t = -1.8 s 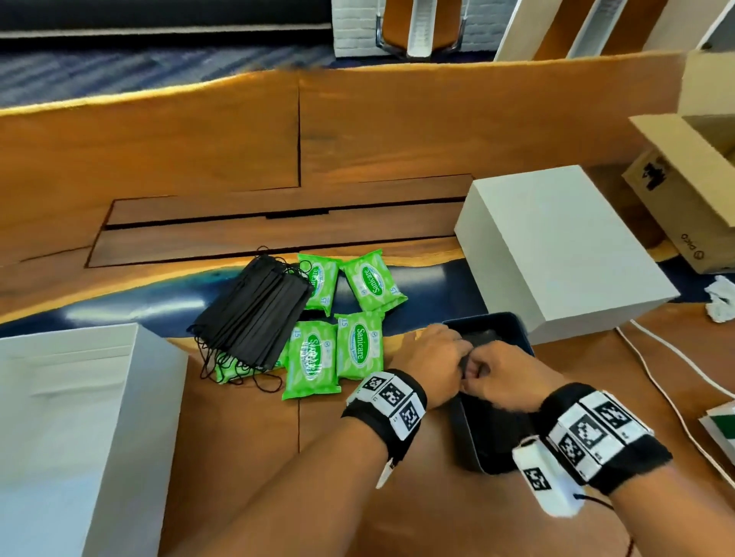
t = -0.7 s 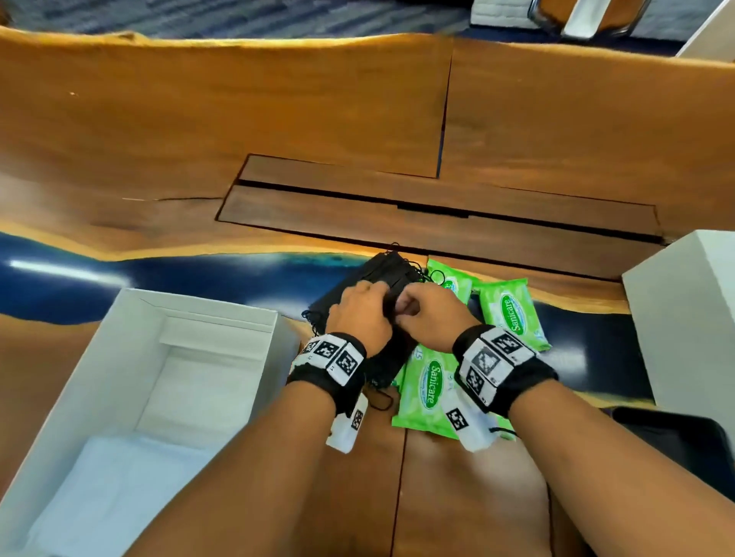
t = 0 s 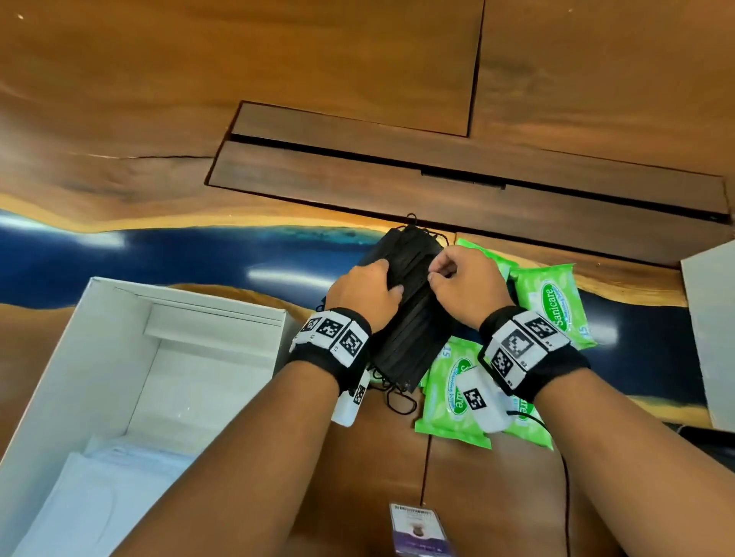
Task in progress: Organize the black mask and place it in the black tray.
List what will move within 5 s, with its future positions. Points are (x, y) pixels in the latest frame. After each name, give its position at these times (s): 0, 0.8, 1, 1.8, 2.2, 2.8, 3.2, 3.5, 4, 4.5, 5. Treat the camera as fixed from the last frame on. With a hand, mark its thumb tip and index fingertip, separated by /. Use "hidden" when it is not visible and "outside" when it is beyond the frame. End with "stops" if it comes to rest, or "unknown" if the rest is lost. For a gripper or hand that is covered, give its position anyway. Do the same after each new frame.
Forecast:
stack of black face masks: (411, 306) (425, 299) (453, 328) (491, 380) (492, 403) (495, 359) (491, 364) (488, 380) (488, 413) (500, 403) (506, 411)
left hand: (399, 282)/(387, 279) (406, 279)/(430, 280) (433, 301)/(456, 299) (440, 334)/(472, 329) (483, 355)/(492, 349) (426, 330)/(436, 317) (447, 337)/(437, 312) (456, 323)/(452, 317) (515, 382)/(487, 356) (489, 323)/(478, 344) (480, 325)/(468, 336)
right hand: (436, 273)/(430, 274) (431, 287)/(447, 273) (463, 307)/(495, 282) (514, 358)/(515, 348) (488, 366)/(496, 338) (539, 374)/(545, 351) (516, 360)/(536, 320) (517, 359)/(533, 312) (505, 364)/(512, 310) (509, 350)/(500, 329) (500, 387)/(495, 372)

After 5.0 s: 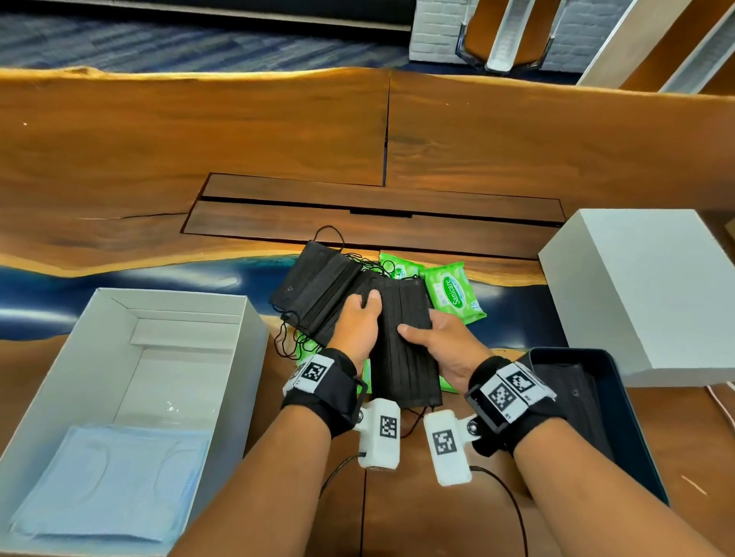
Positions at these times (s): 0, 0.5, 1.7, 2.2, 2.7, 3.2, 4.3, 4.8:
stack of black face masks: (403, 341) (446, 350) (600, 430) (589, 429) (587, 431) (578, 418) stops
stack of black face masks: (309, 285) (309, 285) (309, 285) (309, 285) (309, 285) (309, 285) (323, 277) (333, 294)
left hand: (380, 287)/(381, 305) (413, 322)/(415, 318) (560, 422)/(551, 386) (547, 419)/(547, 389) (552, 429)/(555, 385) (540, 387)/(543, 360) (313, 277)/(303, 268) (309, 267)/(298, 257)
right hand: (398, 327)/(394, 318) (443, 345)/(440, 330) (591, 422)/(577, 407) (578, 405)/(578, 395) (555, 427)/(575, 404) (543, 373)/(554, 370) (330, 273)/(338, 260) (323, 258)/(332, 244)

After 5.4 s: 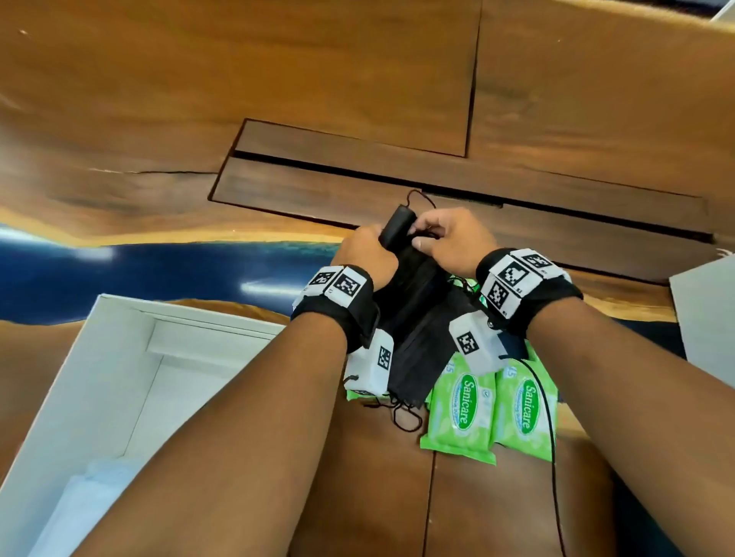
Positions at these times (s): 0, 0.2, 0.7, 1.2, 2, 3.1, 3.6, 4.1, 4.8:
stack of black face masks: (411, 304) (432, 309) (491, 424) (476, 406) (503, 427) outside outside (712, 556) (733, 535)
left hand: (383, 258)/(394, 248) (413, 258)/(421, 259) (472, 344)/(497, 366) (473, 380)/(482, 354) (482, 392)/(487, 383) (700, 483)/(729, 494) (694, 508)/(721, 488) (683, 532)/(705, 502) (549, 422)/(560, 388)
right hand: (414, 242)/(409, 242) (445, 237)/(437, 237) (487, 329)/(501, 330) (491, 398)/(475, 389) (515, 423)/(508, 413) outside outside outside/(706, 541) (584, 429)/(588, 429)

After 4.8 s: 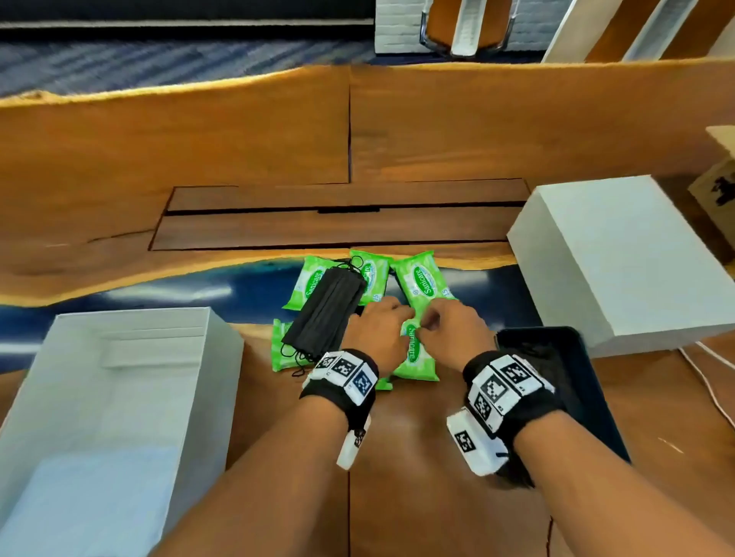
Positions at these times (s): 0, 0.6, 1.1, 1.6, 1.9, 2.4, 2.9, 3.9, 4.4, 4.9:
stack of black face masks: (325, 312) (338, 299) (326, 312) (333, 305) (345, 305) (351, 294) (333, 313) (397, 313) (459, 343) (546, 397)
left hand: (407, 337)/(414, 314) (338, 326)/(319, 288) (313, 305)/(311, 301) (300, 281)/(318, 290) (305, 295)/(317, 296) (315, 302)/(324, 298) (321, 293)/(332, 296) (353, 318)/(336, 283) (421, 319)/(413, 297) (519, 354)/(536, 345)
right hand: (424, 331)/(424, 330) (350, 314)/(351, 312) (333, 305)/(351, 300) (342, 295)/(344, 291) (363, 292)/(360, 281) (366, 274)/(361, 266) (330, 299)/(349, 299) (425, 303)/(436, 304) (494, 353)/(509, 333) (571, 436)/(570, 431)

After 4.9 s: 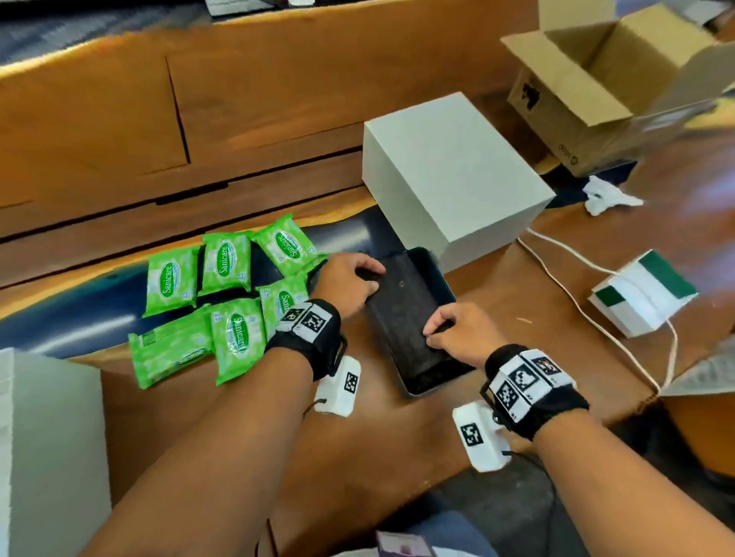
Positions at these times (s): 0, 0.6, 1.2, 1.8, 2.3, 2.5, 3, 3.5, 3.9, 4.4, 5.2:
stack of black face masks: (407, 316) (413, 324) (411, 324) (367, 311) (147, 325) (13, 350) outside outside outside outside outside
black tray: (416, 323) (416, 323) (416, 323) (370, 307) (154, 317) (20, 341) outside outside outside outside outside
left hand: (375, 286)/(386, 272) (393, 306)/(400, 282) (386, 287)/(362, 272) (312, 292)/(312, 305) (74, 319)/(75, 337) outside outside outside outside outside outside
right hand: (431, 341)/(428, 337) (414, 335)/(412, 320) (443, 306)/(456, 290) (403, 290)/(406, 290) (209, 284)/(224, 290) (104, 291)/(114, 301) outside outside outside outside outside

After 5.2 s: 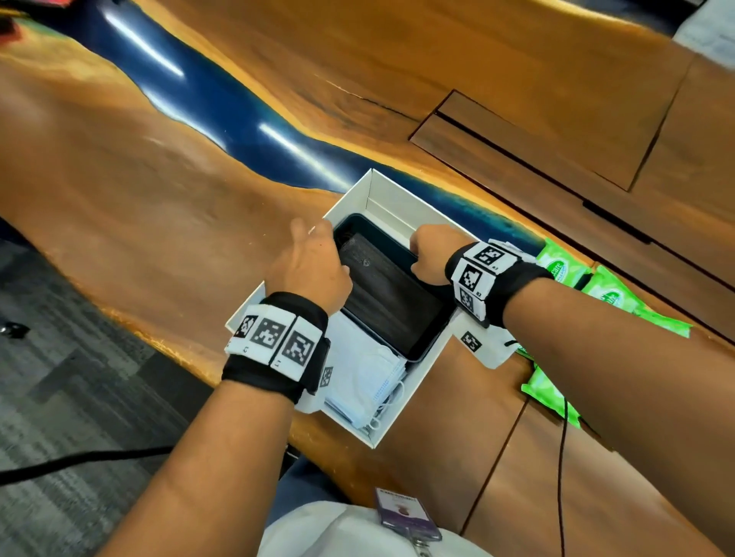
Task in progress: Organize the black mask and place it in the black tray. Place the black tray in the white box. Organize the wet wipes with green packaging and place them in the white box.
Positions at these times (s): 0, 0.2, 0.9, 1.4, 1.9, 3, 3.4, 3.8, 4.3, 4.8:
stack of black face masks: (385, 293) (407, 307) (398, 302) (404, 319) (433, 316) stops
black tray: (386, 288) (396, 292) (397, 297) (402, 315) (417, 304) stops
green wet wipes pack: (550, 394) (550, 394) (550, 394) (550, 394) (550, 394) (550, 394) (572, 392) (583, 390) (593, 312) (537, 263)
left hand: (347, 267)/(332, 240) (379, 266)/(376, 250) (364, 229)/(359, 219) (383, 251)/(384, 240) (395, 255)/(398, 243) (568, 390)/(568, 352) (576, 391)/(568, 343) (579, 393)/(567, 343) (579, 301)/(588, 294) (481, 253)/(480, 255)
right hand: (419, 262)/(422, 261) (430, 270)/(420, 268) (444, 275)/(406, 253) (456, 283)/(428, 288) (464, 279)/(446, 277) (644, 416)/(652, 400) (604, 399)/(650, 396) (619, 389)/(627, 392) (635, 322)/(640, 312) (568, 283)/(582, 261)

